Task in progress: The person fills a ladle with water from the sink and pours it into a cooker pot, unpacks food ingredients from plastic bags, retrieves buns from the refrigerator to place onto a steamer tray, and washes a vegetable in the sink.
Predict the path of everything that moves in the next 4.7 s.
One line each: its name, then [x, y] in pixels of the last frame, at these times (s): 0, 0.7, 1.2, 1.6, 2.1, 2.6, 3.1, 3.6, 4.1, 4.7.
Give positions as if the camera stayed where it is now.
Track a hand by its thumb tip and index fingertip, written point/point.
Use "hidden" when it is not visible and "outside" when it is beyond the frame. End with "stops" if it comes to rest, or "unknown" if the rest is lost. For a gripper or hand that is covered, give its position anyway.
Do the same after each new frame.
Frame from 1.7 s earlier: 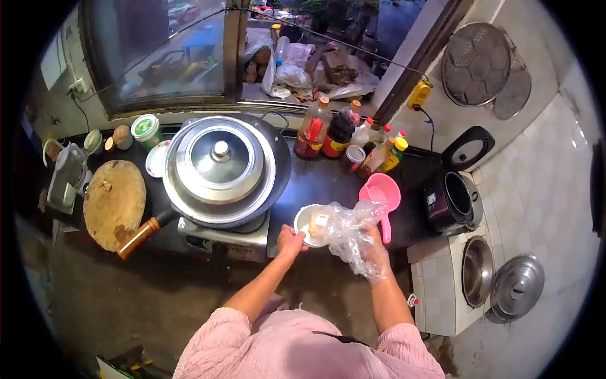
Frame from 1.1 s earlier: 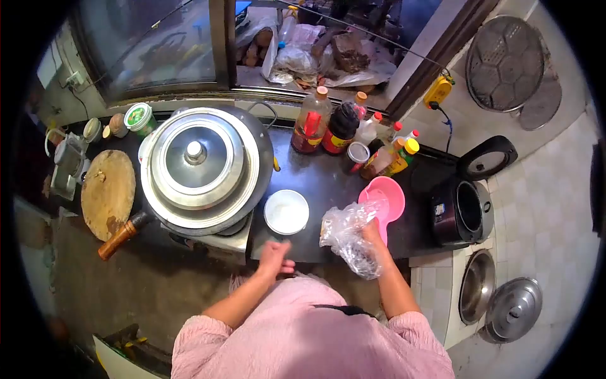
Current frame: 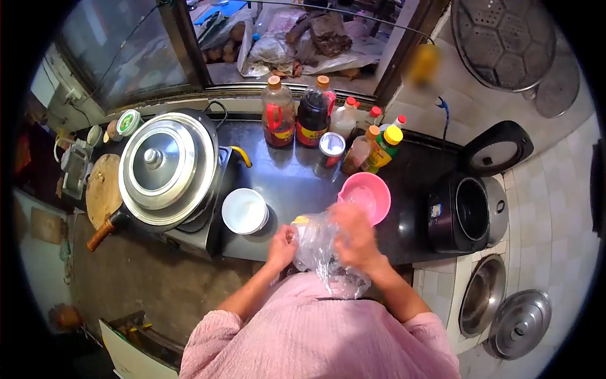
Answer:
clear plastic bag of yellow grain: [320, 248] [312, 244] [309, 242] [308, 239] [301, 241] [304, 243] [302, 239] [303, 237] [311, 241] [320, 241]
small white cup: hidden [308, 232] [296, 228] [285, 221] [283, 220] [283, 218] [281, 218] [286, 225] [296, 228] [302, 232]
left hand: [295, 239]/[294, 233] [286, 238]/[293, 223] [292, 243]/[297, 229] [293, 237]/[300, 226] [282, 235]/[291, 225] [285, 232]/[293, 221] [287, 231]/[281, 213] [294, 233]/[276, 217] [301, 231]/[288, 221] [304, 238]/[290, 223]
right hand: [338, 235]/[334, 217] [331, 233]/[325, 215] [322, 240]/[318, 235] [316, 233]/[322, 217] [314, 240]/[318, 233] [314, 235]/[316, 225] [306, 229]/[307, 218] [310, 229]/[316, 214] [319, 224]/[319, 209] [324, 230]/[326, 206]

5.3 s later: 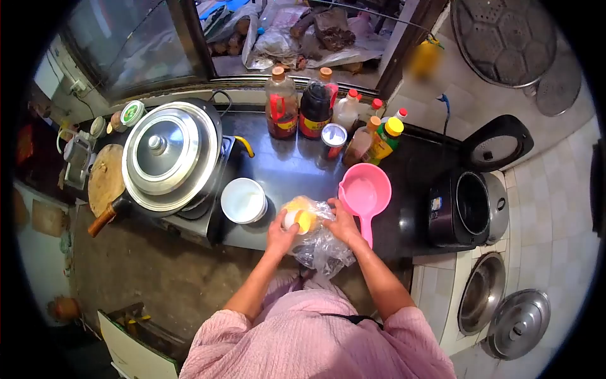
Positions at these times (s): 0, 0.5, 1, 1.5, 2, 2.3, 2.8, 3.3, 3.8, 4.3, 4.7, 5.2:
clear plastic bag of yellow grain: [315, 235] [325, 235] [317, 220] [317, 220] [317, 220] [317, 220] [317, 220] [317, 220] [317, 225] [316, 229] stops
small white cup: [297, 221] [310, 219] [414, 206] [490, 191] [498, 185] [500, 187] [483, 185] [457, 186] [305, 223] [300, 217] [296, 216] [294, 218]
left hand: [295, 225]/[285, 212] [301, 225]/[302, 210] [409, 211]/[403, 188] [486, 200]/[491, 181] [495, 193]/[501, 174] [494, 196]/[505, 180] [484, 189]/[474, 174] [455, 189]/[446, 176] [310, 232]/[295, 214] [306, 223]/[290, 210] [303, 224]/[290, 208] [297, 223]/[282, 207]
right hand: [325, 222]/[330, 200] [334, 210]/[338, 192] [404, 218]/[403, 210] [422, 243]/[420, 237] [412, 240]/[407, 237] [411, 245]/[407, 242] [388, 257]/[382, 245] [382, 243]/[378, 240] [335, 244]/[331, 229] stops

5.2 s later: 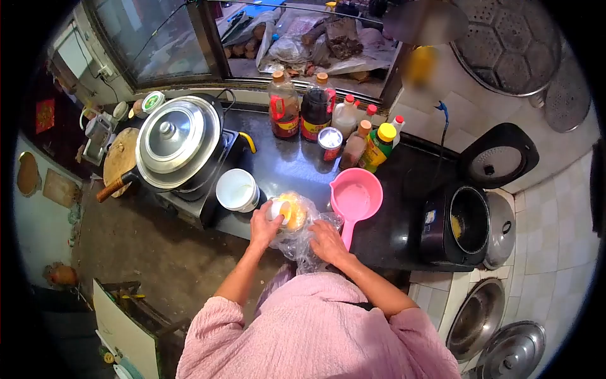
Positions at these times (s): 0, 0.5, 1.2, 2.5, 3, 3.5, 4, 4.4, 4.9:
clear plastic bag of yellow grain: [298, 226] [291, 220] [291, 220] [292, 229] [310, 241] [281, 258] [233, 284] [233, 252] [226, 183]
small white cup: [279, 211] [397, 199] [480, 189] [277, 211] hidden hidden hidden hidden hidden
left hand: [281, 216]/[269, 200] [391, 207]/[389, 181] [473, 205]/[483, 183] [266, 217]/[267, 210] [274, 237]/[266, 208] [252, 257]/[252, 251] [196, 260]/[190, 253] [211, 264]/[207, 255] [222, 195]/[212, 181]
right hand: [313, 241]/[311, 229] [339, 234]/[342, 218] [373, 248]/[371, 240] [310, 225]/[298, 206] [304, 225]/[298, 215] [299, 253]/[280, 219] [234, 303]/[226, 292] [235, 240]/[230, 228] [233, 196]/[225, 180]

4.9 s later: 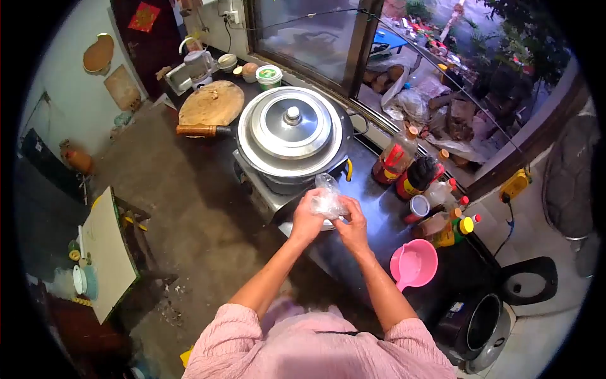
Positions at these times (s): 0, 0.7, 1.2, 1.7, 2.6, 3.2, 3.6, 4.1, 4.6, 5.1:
white plastic tub: [328, 222] [319, 214] [265, 252] [141, 352] [98, 357] hidden hidden hidden hidden hidden
clear plastic bag of yellow grain: [327, 200] [320, 210] [208, 303] [143, 350] [101, 357] hidden hidden hidden hidden hidden
left hand: [326, 211]/[322, 193] [287, 254]/[290, 245] [252, 288]/[248, 282] [149, 359]/[152, 357] [103, 362]/[107, 365] unknown
right hand: [336, 218]/[338, 200] [316, 235]/[317, 202] [273, 266]/[271, 256] [154, 353]/[149, 354] [102, 353]/[101, 357] unknown

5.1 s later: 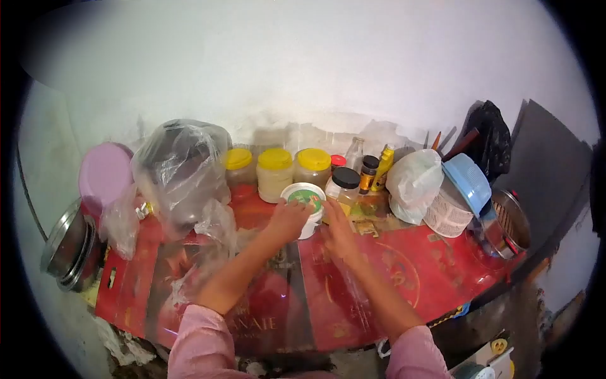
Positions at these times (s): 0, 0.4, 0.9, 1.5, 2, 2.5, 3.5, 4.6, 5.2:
round white lid with green label: [303, 199] [298, 189] [303, 185] [369, 257] hidden hidden hidden hidden hidden
left hand: [300, 223]/[307, 210] [293, 209]/[295, 202] [288, 200]/[302, 186] [418, 272]/[425, 257] outside unknown
right hand: [326, 227]/[327, 204] [315, 209]/[315, 196] [308, 257]/[313, 234] outside unknown

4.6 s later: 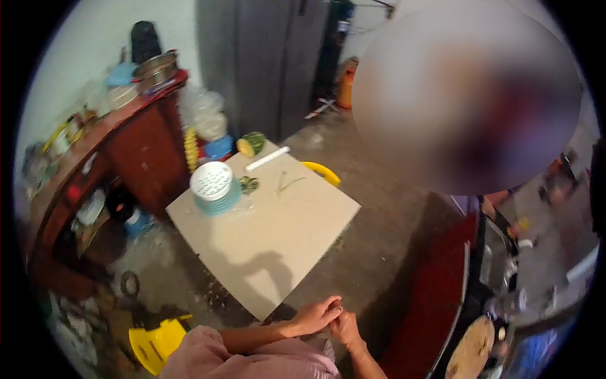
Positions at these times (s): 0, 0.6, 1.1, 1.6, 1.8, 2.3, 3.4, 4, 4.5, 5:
left hand: [338, 311]/[340, 297] [362, 270]/[351, 263] [361, 232]/[354, 226] [402, 181]/[398, 181] [401, 164]/[396, 164] [369, 125]/[365, 123] [298, 41]/[295, 38] [285, 36]/[287, 29] [283, 38]/[283, 35] [284, 37]/[285, 34]
right hand: [327, 318]/[330, 304] [354, 286]/[349, 280] [359, 243]/[356, 241] [392, 199]/[389, 199] [397, 176]/[393, 176] [368, 135]/[365, 136] [303, 49]/[300, 46] [279, 59]/[277, 57] [286, 55]/[282, 52] [286, 55]/[282, 53]

